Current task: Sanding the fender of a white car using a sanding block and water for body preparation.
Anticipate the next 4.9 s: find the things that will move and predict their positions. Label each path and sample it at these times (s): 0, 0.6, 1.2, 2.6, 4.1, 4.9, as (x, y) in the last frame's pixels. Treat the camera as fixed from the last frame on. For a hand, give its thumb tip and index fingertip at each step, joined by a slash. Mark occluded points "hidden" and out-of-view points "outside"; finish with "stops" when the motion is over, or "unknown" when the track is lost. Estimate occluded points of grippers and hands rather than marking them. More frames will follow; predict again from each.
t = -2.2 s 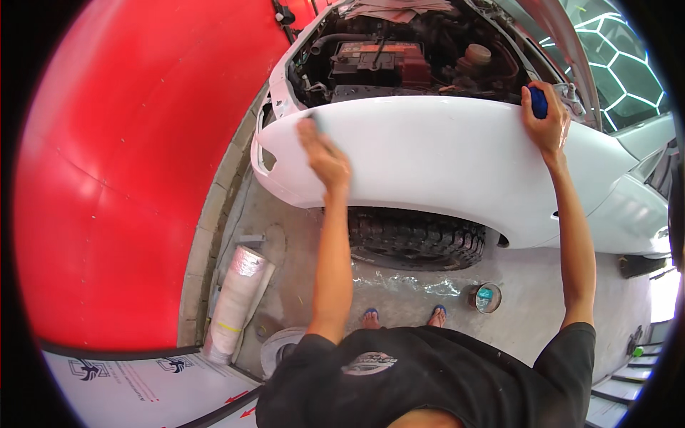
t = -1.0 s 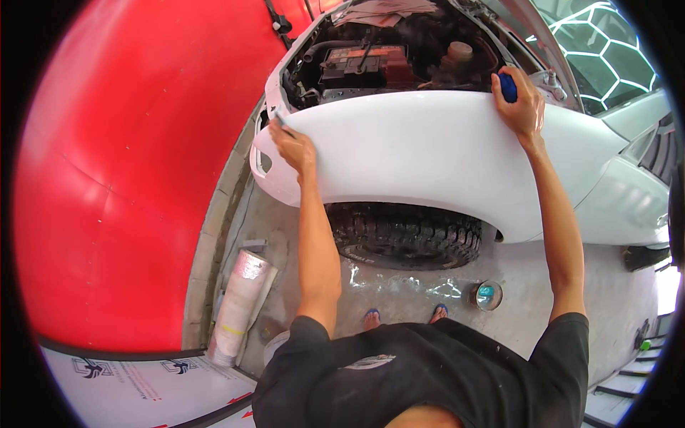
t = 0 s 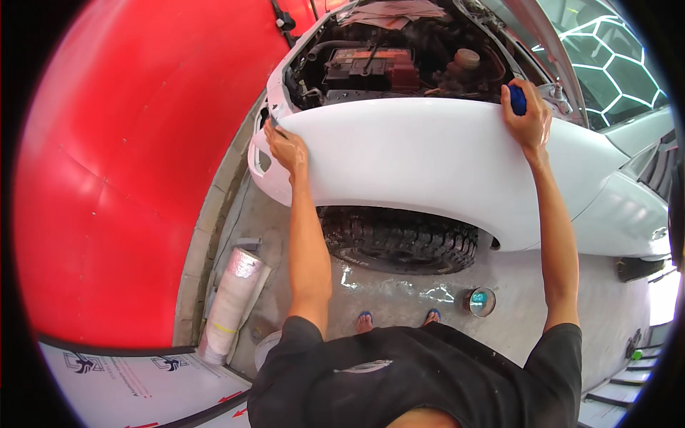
gray sanding block: (274, 122) (325, 116) (330, 117) (272, 133) (329, 146) (337, 162)
left hand: (293, 126)/(284, 118) (322, 123)/(310, 107) (322, 125)/(309, 109) (282, 138)/(269, 133) (330, 155)/(313, 141) (340, 167)/(324, 152)

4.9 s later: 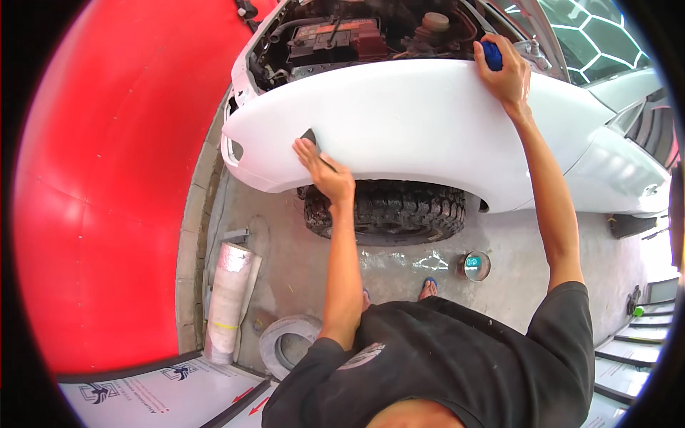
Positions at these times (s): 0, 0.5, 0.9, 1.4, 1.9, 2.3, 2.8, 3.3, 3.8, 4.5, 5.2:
gray sanding block: (309, 139) (254, 143) (252, 150) (293, 160) (291, 164) (285, 166) (272, 172) (332, 169) (293, 183) (277, 178) (248, 166)
left hand: (312, 144)/(294, 130) (270, 152)/(256, 148) (276, 158)/(264, 153) (298, 167)/(280, 159) (293, 170)/(278, 163) (294, 173)/(278, 168) (294, 178)/(283, 176) (335, 175)/(313, 166) (315, 184)/(318, 179) (298, 181)/(302, 177) (264, 170)/(258, 169)

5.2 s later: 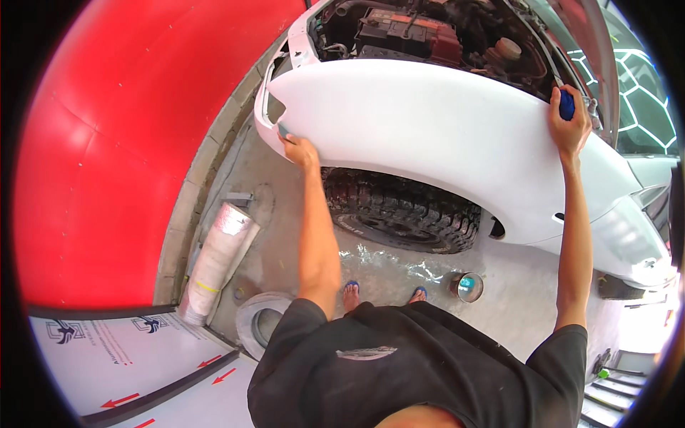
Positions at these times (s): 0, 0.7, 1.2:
gray sanding block: (283, 131) (276, 128) (334, 125)
left hand: (299, 139)/(291, 136) (295, 138)/(284, 134) (333, 130)/(319, 111)

